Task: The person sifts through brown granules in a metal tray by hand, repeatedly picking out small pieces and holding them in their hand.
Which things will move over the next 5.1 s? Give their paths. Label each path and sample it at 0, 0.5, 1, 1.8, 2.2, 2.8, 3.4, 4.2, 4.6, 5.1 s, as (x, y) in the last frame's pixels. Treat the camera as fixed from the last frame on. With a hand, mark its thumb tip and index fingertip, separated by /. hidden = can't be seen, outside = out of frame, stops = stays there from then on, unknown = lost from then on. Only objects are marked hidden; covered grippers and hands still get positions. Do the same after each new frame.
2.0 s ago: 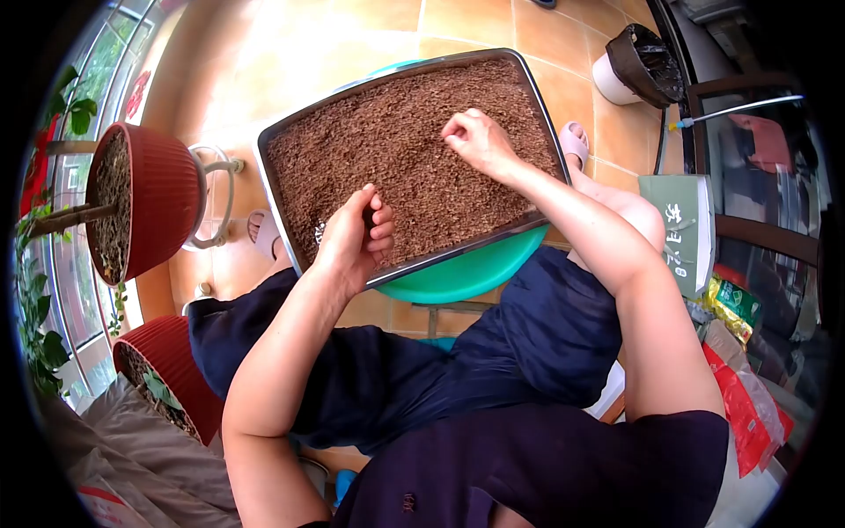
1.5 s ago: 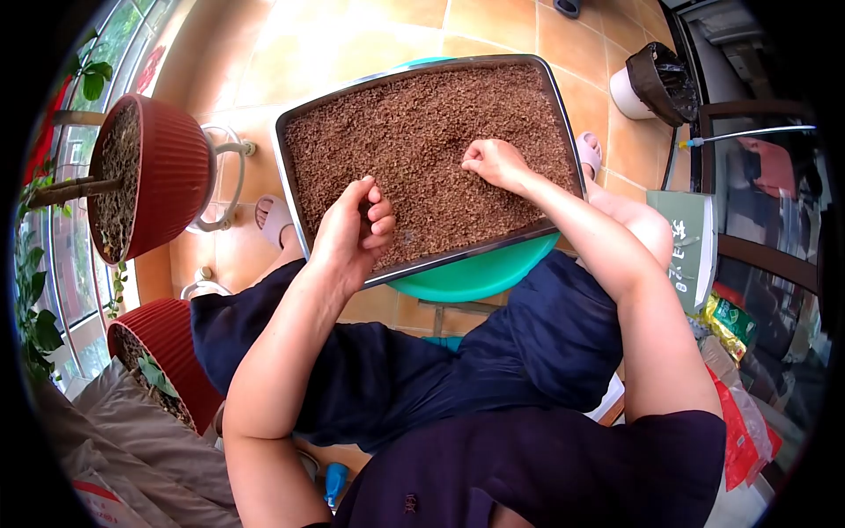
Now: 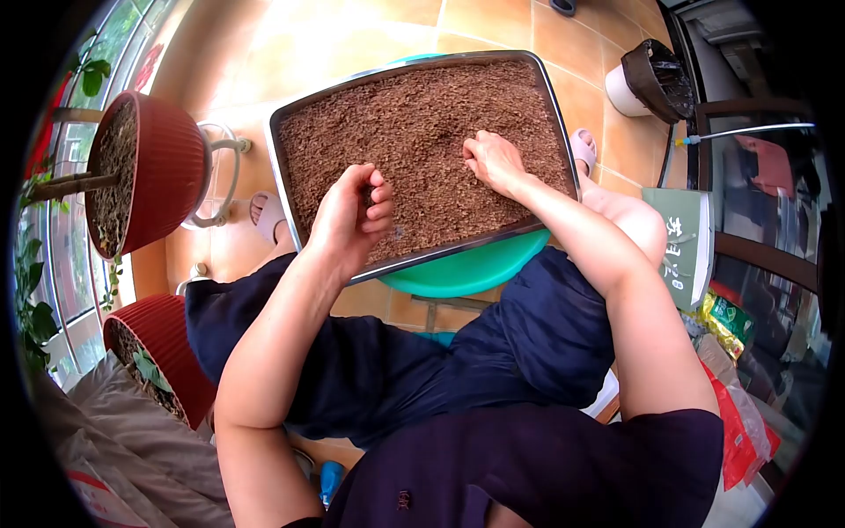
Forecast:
handful of small dark bits: (366, 195) (360, 197) (360, 191) (401, 189) (412, 198) stops
left hand: (372, 167)/(372, 184) (367, 168)/(368, 184) (366, 162)/(367, 178) (410, 162)/(412, 177) (426, 168)/(435, 183) (432, 173)/(442, 182) (432, 176)/(441, 184) unknown
right hand: (469, 159)/(471, 157) (459, 149)/(459, 142) (463, 162)/(467, 171) (494, 152)/(486, 153) (486, 158)/(472, 158) (493, 147)/(484, 152) (480, 191)/(484, 186) (489, 161)/(491, 163) (478, 204)/(480, 199) (479, 197)/(483, 191)

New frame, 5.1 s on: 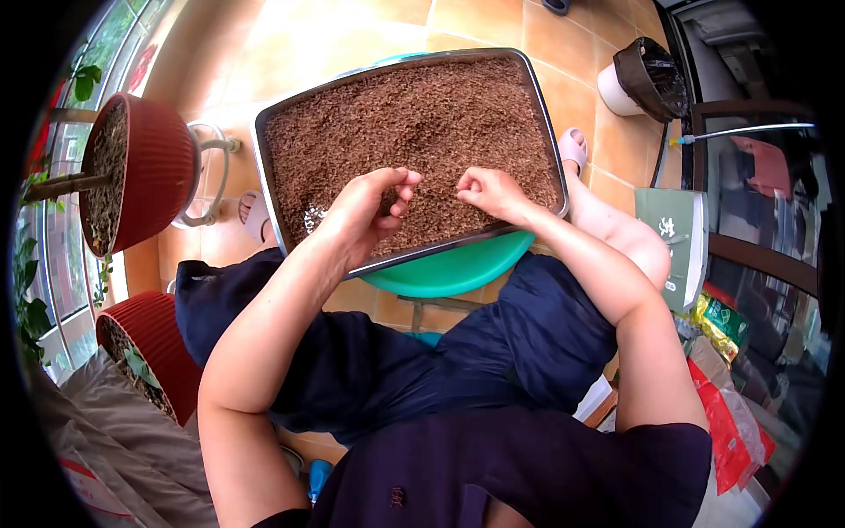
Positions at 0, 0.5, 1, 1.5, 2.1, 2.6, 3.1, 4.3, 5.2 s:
handful of small dark bits: (388, 199) (387, 198) hidden hidden hidden (387, 198) (357, 195) (363, 181) (345, 180)
left hand: (404, 175)/(415, 182) (405, 172)/(416, 180) (420, 180)/(429, 181) (433, 183)/(432, 192) (428, 187)/(436, 192) (402, 174)/(414, 168) (365, 168)/(386, 169) (364, 150)/(373, 163) (350, 157)/(362, 149)
right hand: (461, 196)/(465, 190) (469, 168)/(466, 173) (455, 166)/(441, 176) (447, 175)/(427, 176) (460, 161)/(446, 175) (464, 149)/(459, 157) (435, 172)/(430, 167) (421, 206)/(408, 199) (512, 202)/(517, 193)

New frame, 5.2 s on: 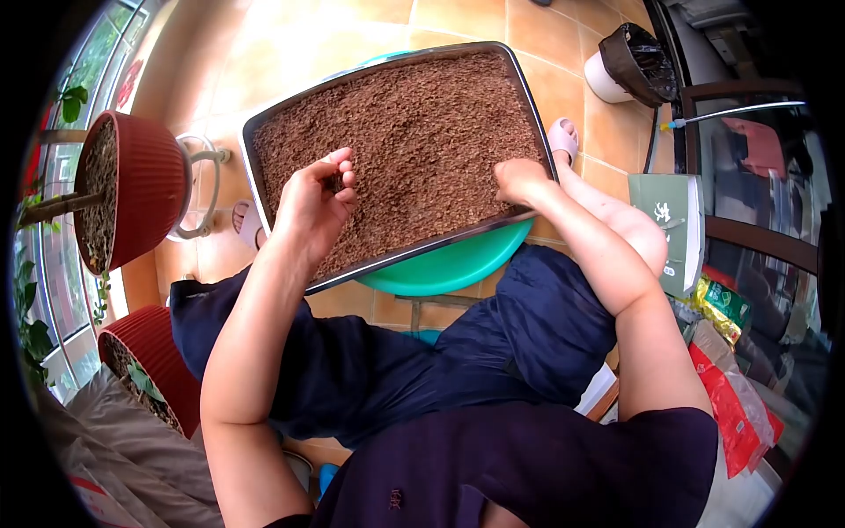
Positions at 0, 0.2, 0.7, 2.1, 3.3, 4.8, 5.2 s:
handful of small dark bits: (333, 183) (341, 186) (326, 177) (325, 173) (316, 177) (314, 183) (330, 183)
left hand: (336, 160)/(348, 151) (342, 163)/(355, 153) (331, 148)/(344, 139) (330, 143)/(336, 157) (320, 146)/(326, 162) (320, 150)/(326, 167) (336, 153)/(342, 169)
right hand: (504, 196)/(508, 186) (476, 205)/(490, 186) (464, 130)/(462, 124) (469, 163)/(479, 145) (485, 138)/(481, 130) (463, 131)/(465, 133) (477, 142)/(487, 147)

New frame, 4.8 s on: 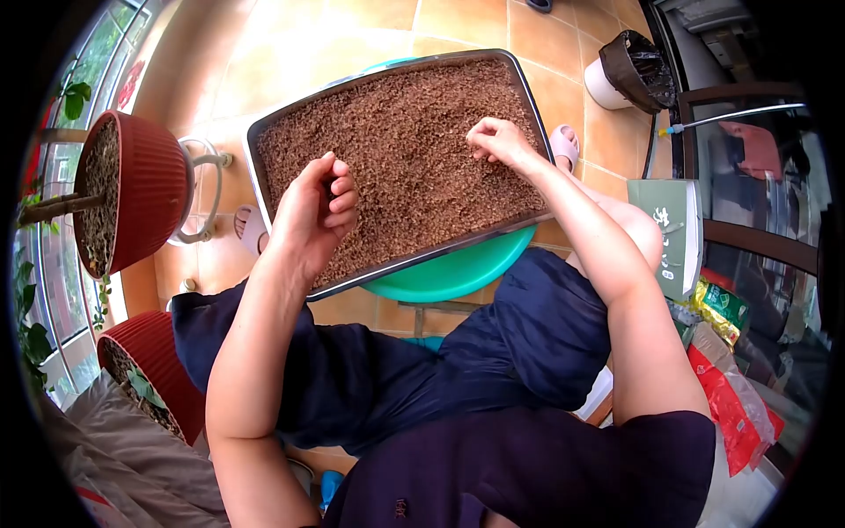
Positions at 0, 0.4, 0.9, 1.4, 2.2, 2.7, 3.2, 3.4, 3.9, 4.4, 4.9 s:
handful of small dark bits: (326, 187) (342, 188) (379, 212) hidden hidden (360, 192) (369, 194) (382, 200) (347, 189) hidden hidden
left hand: (332, 154)/(338, 171) (348, 157)/(354, 173) (383, 180)/(398, 197) (316, 152)/(322, 166) (305, 146)/(309, 162) (371, 160)/(375, 177) (378, 165)/(388, 181) (388, 172)/(407, 188) (344, 158)/(361, 168) (277, 146)/(279, 165) (288, 134)/(286, 158)
right hand: (469, 137)/(471, 139) (483, 149)/(492, 153) (434, 145)/(420, 156) (424, 151)/(421, 153) (442, 149)/(443, 155) (450, 148)/(442, 150) (447, 144)/(439, 148) (439, 148)/(428, 157) (408, 174)/(398, 174) (458, 154)/(457, 135) (450, 151)/(449, 145)

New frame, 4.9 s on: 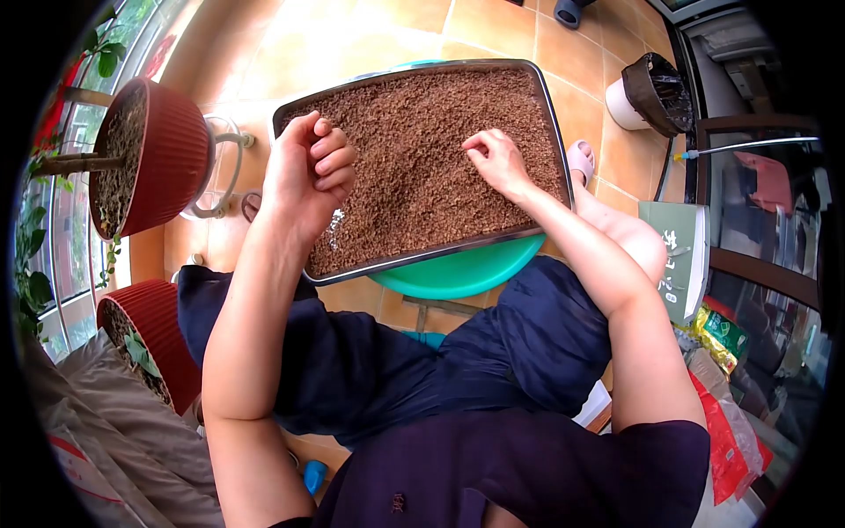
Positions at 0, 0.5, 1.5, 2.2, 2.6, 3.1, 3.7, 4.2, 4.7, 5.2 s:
metal tray of brown granules: (424, 164) (424, 164) (424, 164) (424, 164) (424, 164) (424, 164) (434, 175) (440, 188) stops
left hand: (319, 112)/(316, 134) (312, 116)/(309, 135) (173, 166)/(173, 182) (407, 327)/(412, 344) (406, 314)/(414, 328) (419, 308)/(426, 322) (408, 309)/(415, 323) (407, 273)/(414, 289) (410, 279)/(424, 274) (418, 274)/(429, 270)
right hand: (470, 151)/(469, 146) (465, 153)/(461, 153) (408, 185)/(394, 177) unknown

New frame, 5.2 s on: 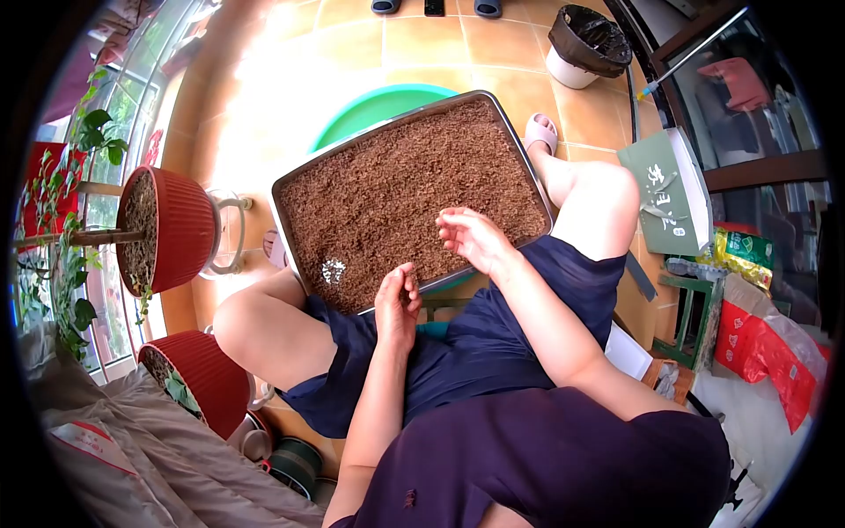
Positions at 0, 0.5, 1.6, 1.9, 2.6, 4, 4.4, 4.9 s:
right hand: (446, 217)/(443, 214) (420, 267)/(424, 265) (441, 215)/(445, 215) (471, 201)/(476, 200) (516, 184)/(517, 183) (432, 223)/(434, 228) (435, 215)/(434, 219) (426, 221)/(428, 221)

